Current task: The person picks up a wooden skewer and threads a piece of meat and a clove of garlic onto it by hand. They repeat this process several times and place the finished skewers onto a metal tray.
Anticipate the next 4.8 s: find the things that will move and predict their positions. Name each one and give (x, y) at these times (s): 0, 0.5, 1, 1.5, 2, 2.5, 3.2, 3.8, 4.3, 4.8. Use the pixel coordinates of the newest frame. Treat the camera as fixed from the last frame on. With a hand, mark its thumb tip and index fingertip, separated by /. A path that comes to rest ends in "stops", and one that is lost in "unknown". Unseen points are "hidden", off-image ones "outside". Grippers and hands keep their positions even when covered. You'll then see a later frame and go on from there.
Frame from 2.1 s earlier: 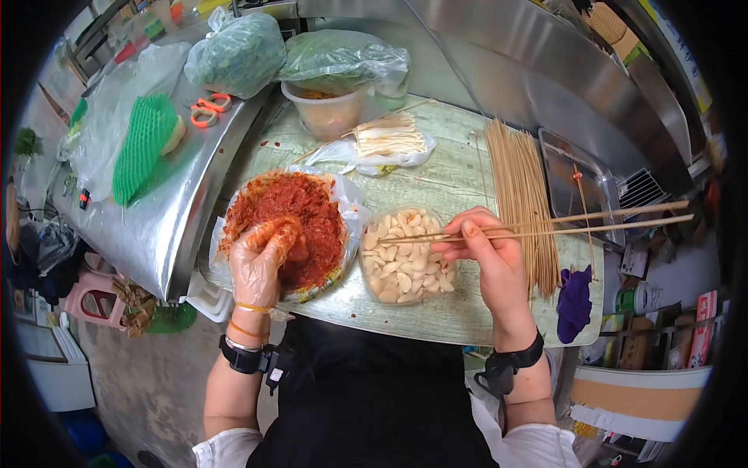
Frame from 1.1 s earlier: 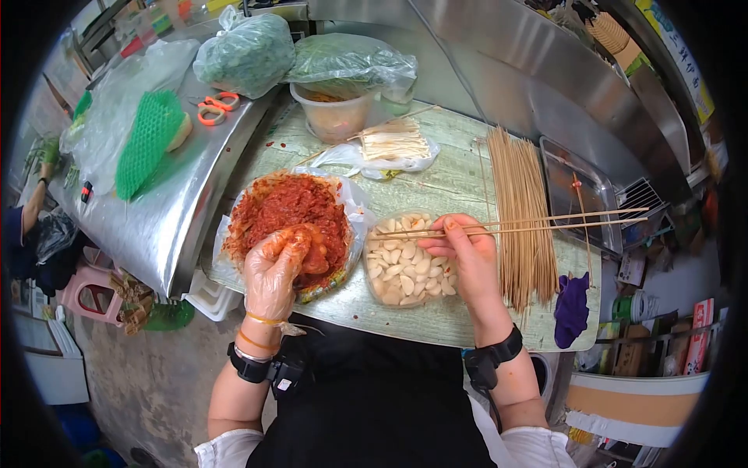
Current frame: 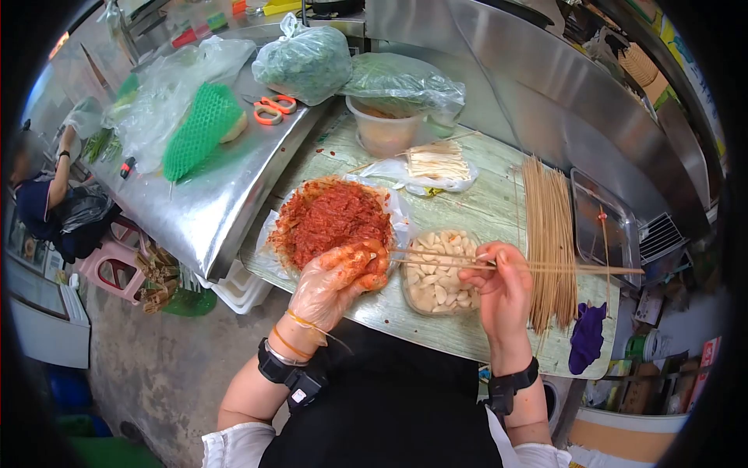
pair of wooden skewers: (514, 264) (500, 330) (452, 353) (422, 358) (396, 356) (395, 355) (393, 355) (406, 341) (443, 306) (419, 297)
piece of red marinated meat: (372, 262) (367, 248) (354, 242) (343, 237) (329, 237) (326, 233) (319, 230) (316, 225) (315, 216) (323, 223)
peeled garlic clove: (372, 256) (362, 239) (349, 233) (337, 225) (323, 222) hidden hidden hidden (319, 213) (328, 220)
left hand: (358, 261)/(373, 248) (346, 248)/(361, 232) (336, 241)/(344, 226) (322, 233)/(333, 220) (309, 227)/(318, 217) (307, 225)/(313, 214) (303, 222)/(306, 212) (300, 218)/(303, 209) (284, 220)/(298, 202) (300, 225)/(310, 205)
right hand: (501, 256)/(483, 256) (444, 296)/(435, 293) (406, 308)/(399, 300) (379, 309)/(370, 294) (356, 298)/(343, 283) (349, 289)/(338, 275) (338, 282)/(332, 267) (334, 273)/(329, 260) (383, 264)/(369, 259) (391, 277)/(385, 272)

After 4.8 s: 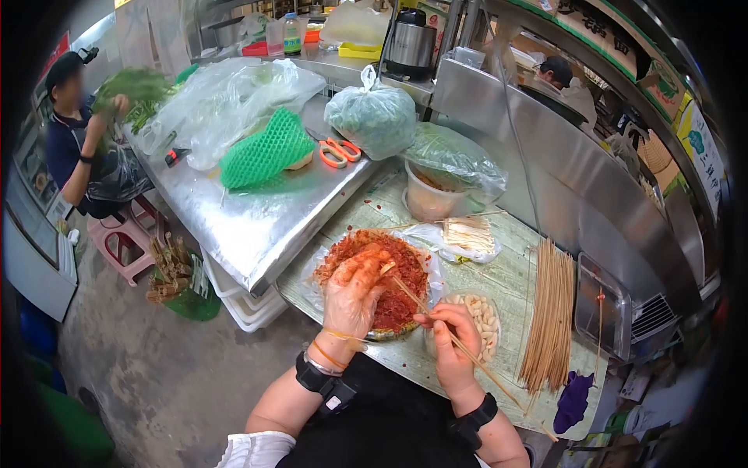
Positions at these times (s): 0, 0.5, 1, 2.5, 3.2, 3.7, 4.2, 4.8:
pair of wooden skewers: (456, 342) (468, 345) (442, 389) (430, 361) (426, 364) (424, 361) (420, 365) (439, 360)
piece of red marinated meat: (382, 269) (382, 271) (360, 281) (387, 288) stops
peeled garlic clove: (387, 268) (381, 269) (362, 273) (378, 283) (377, 284) (378, 284) (380, 288) (387, 288)
left hand: (364, 266)/(372, 251) (354, 260)/(371, 248) (349, 267)/(363, 257) (366, 273)/(382, 269) (364, 274)/(382, 269) (363, 273)/(382, 270) (367, 277)/(385, 276) (373, 279)/(392, 272)
right hand: (436, 323)/(431, 318) (437, 324)/(432, 318) (398, 331)/(394, 322) (424, 371)/(428, 372) (422, 370)/(427, 367) (421, 365)/(421, 364) (413, 356)/(413, 358) (446, 364)/(444, 363)

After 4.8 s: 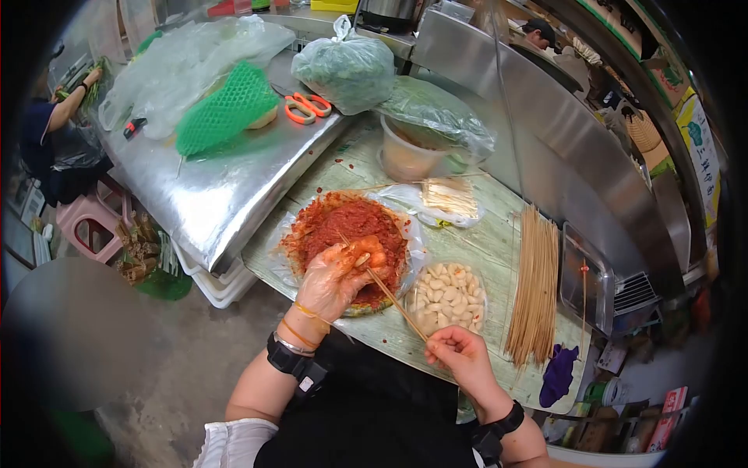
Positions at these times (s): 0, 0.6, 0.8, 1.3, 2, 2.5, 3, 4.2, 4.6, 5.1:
pair of wooden skewers: (423, 337) (450, 319) (506, 314) (579, 302) stops
pair of wooden skewers: hidden hidden hidden hidden (558, 302) (580, 325) (562, 342) (526, 365) (552, 354) (559, 338)
piece of red marinated meat: (362, 257) (349, 234) (437, 247) (580, 265) stops
piece of red marinated meat: hidden hidden hidden hidden hidden hidden hidden (357, 261) (359, 256) (374, 272)
left hand: (347, 251)/(367, 242) (341, 239)/(356, 223) (350, 240)/(350, 218) (360, 249)/(358, 231) (363, 251)/(364, 236) (329, 248)/(333, 239) (379, 265)/(381, 262) (358, 251)/(363, 254) (357, 246)/(360, 244) (371, 268)/(375, 257)
right hand: (432, 343)/(429, 342) (485, 351)/(486, 336) (566, 328)/(571, 317) (562, 296)/(562, 296) (557, 293)/(554, 296) (597, 311)/(582, 312) (557, 323)/(535, 326) (483, 344)/(471, 349) (525, 333)/(506, 341) (535, 312)/(517, 317)

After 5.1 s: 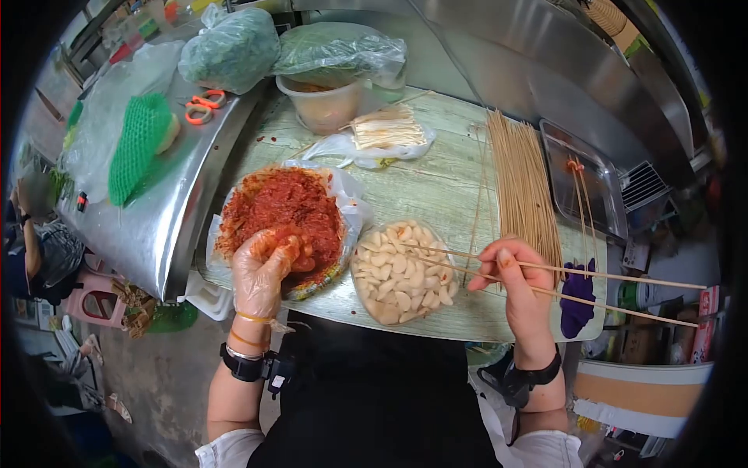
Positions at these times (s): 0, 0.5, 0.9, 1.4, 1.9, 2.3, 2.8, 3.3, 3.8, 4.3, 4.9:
pair of wooden skewers: (549, 280) (525, 265) (492, 241) (464, 253) (482, 273) (478, 318) (425, 351) (392, 346) (390, 344) (586, 197) (590, 215)
piece of red marinated meat: (298, 249) (303, 252) (320, 259) (329, 280) (317, 265) (314, 249) (310, 246) (291, 235) (283, 238) (552, 123) (580, 165)
peeled garlic clove: hidden hidden (368, 249) (333, 281) (310, 258) (307, 243) (303, 238) (282, 225) hidden hidden hidden
left hand: (292, 245)/(295, 232) (293, 245)/(300, 235) (299, 249)/(323, 242) (306, 275)/(336, 266) (295, 270)/(314, 251) (289, 256)/(302, 233) (289, 254)/(299, 232) (273, 240)/(276, 224) (272, 237)/(271, 221) (252, 227)/(243, 204) (258, 229)/(253, 205)
right hand: (505, 250)/(483, 260) (433, 237)/(420, 250) (485, 220)/(462, 234) (455, 234)/(433, 251) (468, 251)/(444, 261) (414, 292)/(401, 289) (356, 324)/(355, 314) (324, 304)/(314, 295) (297, 277)/(296, 259) (597, 213)/(592, 205) (535, 200)/(536, 201)

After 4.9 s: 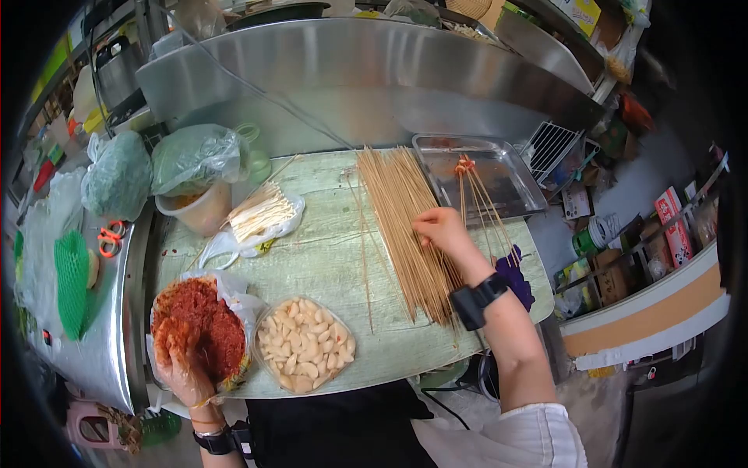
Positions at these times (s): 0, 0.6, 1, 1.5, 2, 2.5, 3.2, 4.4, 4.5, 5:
pair of wooden skewers: hidden hidden (427, 224) (357, 271) (373, 341) (361, 335) (367, 329) (414, 329) (429, 327) (424, 317)
piece of red marinated meat: hidden hidden hidden hidden hidden (174, 362) (170, 349) (181, 343) (184, 341) (185, 339)
left hand: (170, 344)/(165, 323) (173, 342)/(170, 325) (173, 342)/(169, 325) (170, 342)/(165, 325) (136, 353)/(133, 339) (177, 368)/(174, 361) (171, 351)/(177, 353) (172, 342)/(174, 326) (169, 340)/(175, 327) (180, 343)/(182, 331)
right hand: (417, 225)/(421, 224) (415, 239)/(426, 244) (424, 229)/(428, 237) (326, 301)/(322, 295) (303, 350)/(300, 357) (322, 328)/(316, 340) (319, 327)/(314, 339) (364, 313)/(353, 324) (377, 308)/(363, 318) (345, 305)/(338, 316)

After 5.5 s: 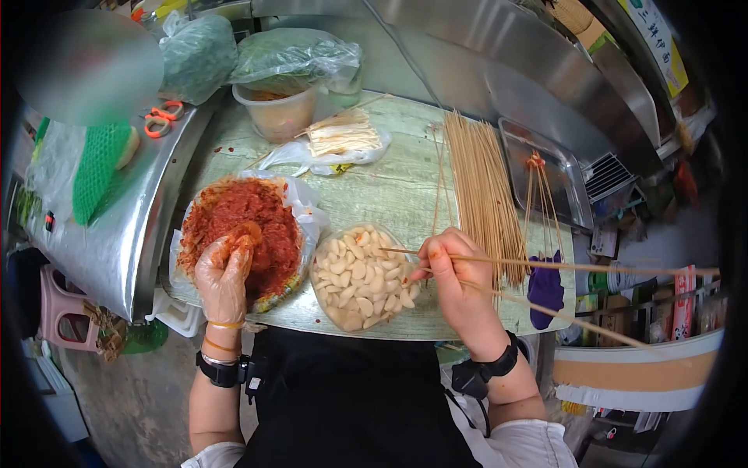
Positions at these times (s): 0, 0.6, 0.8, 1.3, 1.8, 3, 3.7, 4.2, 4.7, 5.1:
pair of wooden skewers: (543, 284) (532, 276) (483, 241) (385, 248) (430, 288) (382, 378) (359, 360) (369, 351) (570, 196) (553, 200)
piece of red marinated meat: (248, 238) (251, 242) (261, 257) (271, 314) (256, 264) (263, 252) (247, 245) (246, 270) (540, 129) (547, 158)
peeled garlic clove: (374, 249) (377, 246) (350, 253) (283, 303) (258, 254) (263, 241) (252, 236) hidden hidden hidden
left hand: (242, 246)/(244, 235) (242, 245)/(250, 236) (240, 247)/(260, 241) (276, 330)/(289, 278) (233, 266)/(250, 249) (240, 258)/(257, 235) (236, 249)/(246, 229) (235, 253)/(236, 234) (210, 246)/(203, 218) (210, 242)/(207, 219)
right hand: (428, 250)/(423, 259) (473, 243)/(456, 256) (466, 218)/(443, 234) (374, 217)/(360, 243) (387, 250)/(367, 265) (307, 331)/(308, 324) (278, 301)/(274, 292) (282, 297)/(279, 283) (574, 199)/(566, 186) (538, 191)/(531, 190)

